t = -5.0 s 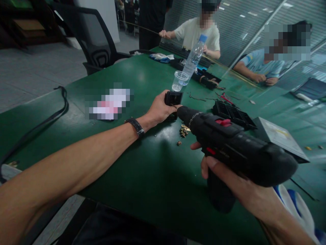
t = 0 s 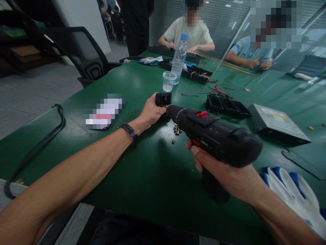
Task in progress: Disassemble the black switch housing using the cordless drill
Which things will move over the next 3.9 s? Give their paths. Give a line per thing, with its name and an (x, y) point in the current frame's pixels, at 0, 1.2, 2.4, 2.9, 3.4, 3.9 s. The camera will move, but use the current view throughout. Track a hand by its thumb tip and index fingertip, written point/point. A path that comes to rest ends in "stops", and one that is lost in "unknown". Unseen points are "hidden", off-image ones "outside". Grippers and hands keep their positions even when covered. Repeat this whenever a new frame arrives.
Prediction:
black and red cordless drill: hidden (215, 144) (216, 144) (215, 144) (215, 142) (210, 138)
left hand: (174, 106)/(167, 100) (173, 110)/(166, 101) (174, 110)/(167, 101) (174, 112)/(167, 101) (174, 111)/(167, 100) (167, 102)/(167, 99)

